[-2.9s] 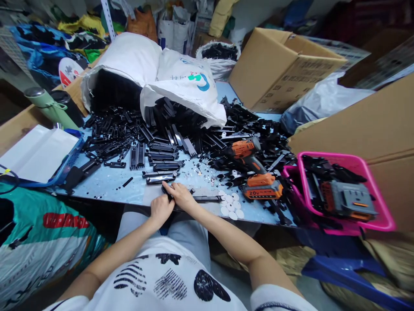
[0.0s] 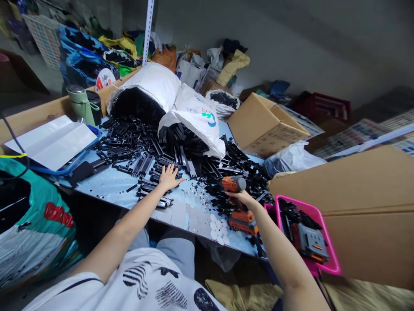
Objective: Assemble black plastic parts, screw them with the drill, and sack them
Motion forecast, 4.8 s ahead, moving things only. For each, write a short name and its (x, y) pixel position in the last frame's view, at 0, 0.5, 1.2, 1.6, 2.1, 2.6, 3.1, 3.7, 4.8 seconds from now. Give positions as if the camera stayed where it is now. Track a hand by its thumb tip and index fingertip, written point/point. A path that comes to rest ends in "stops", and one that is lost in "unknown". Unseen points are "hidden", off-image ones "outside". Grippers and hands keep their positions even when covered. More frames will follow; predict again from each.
orange cordless drill: (239, 202) (210, 170) (182, 148) (179, 155) (172, 163) (158, 170) (157, 179) (194, 163) hidden
left hand: (184, 177)/(177, 168) (185, 180)/(178, 168) (185, 180)/(177, 167) (185, 178)/(177, 167) (178, 197)/(168, 180) (178, 199)/(169, 181) (177, 198)/(170, 181) (161, 204)/(161, 187) (163, 203)/(161, 185)
right hand: (225, 192)/(226, 191) (201, 173)/(201, 170) (176, 154)/(180, 155) (175, 161)/(176, 162) (169, 171)/(170, 168) (158, 176)/(158, 174) (157, 191)/(157, 188) (183, 168)/(186, 166) unknown

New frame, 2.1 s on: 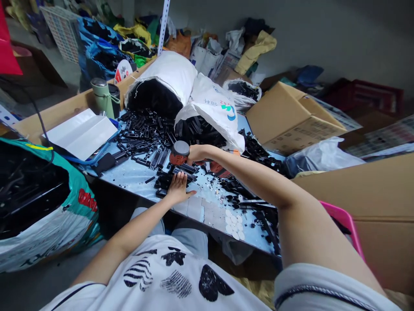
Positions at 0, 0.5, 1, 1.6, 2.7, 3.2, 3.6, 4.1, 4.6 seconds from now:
orange cordless drill: (195, 158) (183, 164) (182, 173) (219, 159) hidden (225, 175) (219, 180) (221, 192) (287, 215)
left hand: (196, 192)/(186, 175) (196, 193)/(187, 175) (195, 193)/(188, 176) (179, 198)/(179, 181) (181, 196)/(179, 179) (182, 197)/(182, 181) stops
right hand: (190, 166)/(191, 163) (180, 171)/(180, 169) (180, 184)/(179, 182) (205, 164)/(207, 162) unknown

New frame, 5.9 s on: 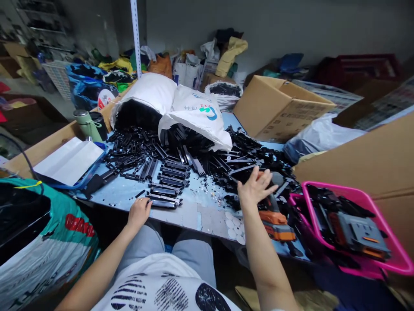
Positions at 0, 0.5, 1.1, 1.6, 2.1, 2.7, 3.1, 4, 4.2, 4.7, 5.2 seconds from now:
batch of assembled black plastic parts: (170, 183) (167, 184) (172, 198) (111, 179) outside outside hidden hidden hidden hidden hidden
black plastic folding assembly: hidden hidden hidden hidden hidden hidden (157, 170) (185, 195) (190, 193) (185, 188) (188, 201)
left hand: (150, 201)/(150, 200) (154, 204)/(151, 199) (162, 196)/(163, 199) (88, 181)/(96, 186) outside (98, 224)/(100, 221) (132, 177)/(135, 174) (177, 192)/(178, 185) (179, 194)/(182, 187) (177, 191)/(179, 183) (179, 200)/(187, 199)
right hand: (238, 178)/(256, 167) (180, 169)/(176, 165) (169, 189)/(169, 183) (106, 180)/(110, 168) outside/(10, 213) (133, 182)/(134, 179) (157, 166)/(158, 166) (185, 189)/(181, 183) (186, 195)/(183, 185) (182, 195)/(182, 182) (232, 168)/(231, 166)

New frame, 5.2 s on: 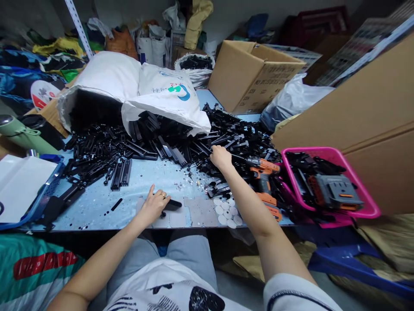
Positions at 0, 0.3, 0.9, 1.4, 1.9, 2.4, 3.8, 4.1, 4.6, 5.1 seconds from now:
black plastic folding assembly: (169, 204) (168, 205) (164, 204) (164, 206) (173, 205) (173, 205) (178, 206) (188, 263) (173, 189) (158, 164)
thin black plastic arm: hidden (220, 138) (188, 214) (187, 212) (191, 211) (196, 211) (192, 208) (202, 255) hidden hidden
left hand: (162, 202)/(171, 198) (162, 204)/(169, 200) (174, 206)/(177, 200) (179, 215)/(176, 203) (193, 175)/(192, 173) (156, 193)/(155, 190) (181, 210)/(176, 199) (173, 236)/(173, 237) (178, 195)/(172, 180) (97, 167)/(97, 169)
right hand: (213, 152)/(212, 149) (215, 139)/(214, 139) (195, 212)/(196, 206) (189, 214)/(190, 207) (197, 204)/(199, 202) (197, 168)/(194, 167) (190, 212)/(195, 202) (205, 263)/(202, 239) (173, 173)/(172, 167) (188, 183)/(190, 179)

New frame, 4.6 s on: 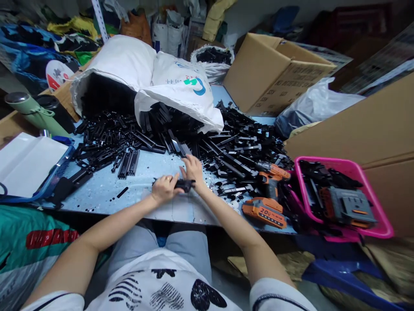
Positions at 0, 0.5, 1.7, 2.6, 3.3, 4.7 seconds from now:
black plastic folding assembly: (180, 184) (167, 157) stops
black plastic folding assembly: hidden (187, 172) (181, 186) (176, 195) (166, 195) (163, 197)
thin black plastic arm: hidden hidden hidden hidden (233, 156) (202, 203)
left hand: (185, 190)/(180, 174) (107, 154)/(107, 155) (170, 180)/(170, 174) (167, 189)/(166, 176) (165, 196)/(172, 190) (180, 205)/(181, 194)
right hand: (181, 168)/(181, 162) (196, 180)/(198, 176) (180, 177)/(177, 167) (180, 183)/(179, 171) (223, 163)/(219, 162) (181, 212)/(186, 206)

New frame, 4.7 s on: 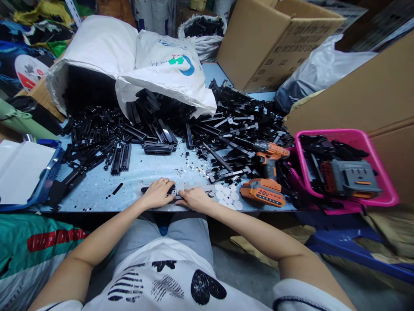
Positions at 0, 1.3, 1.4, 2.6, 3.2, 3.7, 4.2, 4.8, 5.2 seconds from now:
black plastic folding assembly: (159, 190) (164, 193) (164, 193) (164, 193) (164, 193) (168, 193) (173, 193) (185, 240) (163, 163)
thin black plastic arm: (193, 193) (182, 202) (182, 202) (182, 202) (182, 202) (179, 201) (180, 198) hidden hidden
left hand: (175, 196)/(175, 185) (192, 154)/(194, 153) (188, 157)/(189, 156) (146, 194)/(148, 189) (153, 197)/(156, 189) (175, 203)/(173, 190) (169, 197)/(166, 189) (156, 239)/(181, 228) (176, 169)/(169, 161)
right hand: (177, 202)/(182, 197) (198, 149)/(200, 148) (199, 149)/(200, 148) (182, 177)/(179, 174) (174, 190)/(174, 189) (180, 202)/(174, 191) (180, 199)/(187, 188) (188, 220)/(168, 206) (180, 143)/(184, 135)

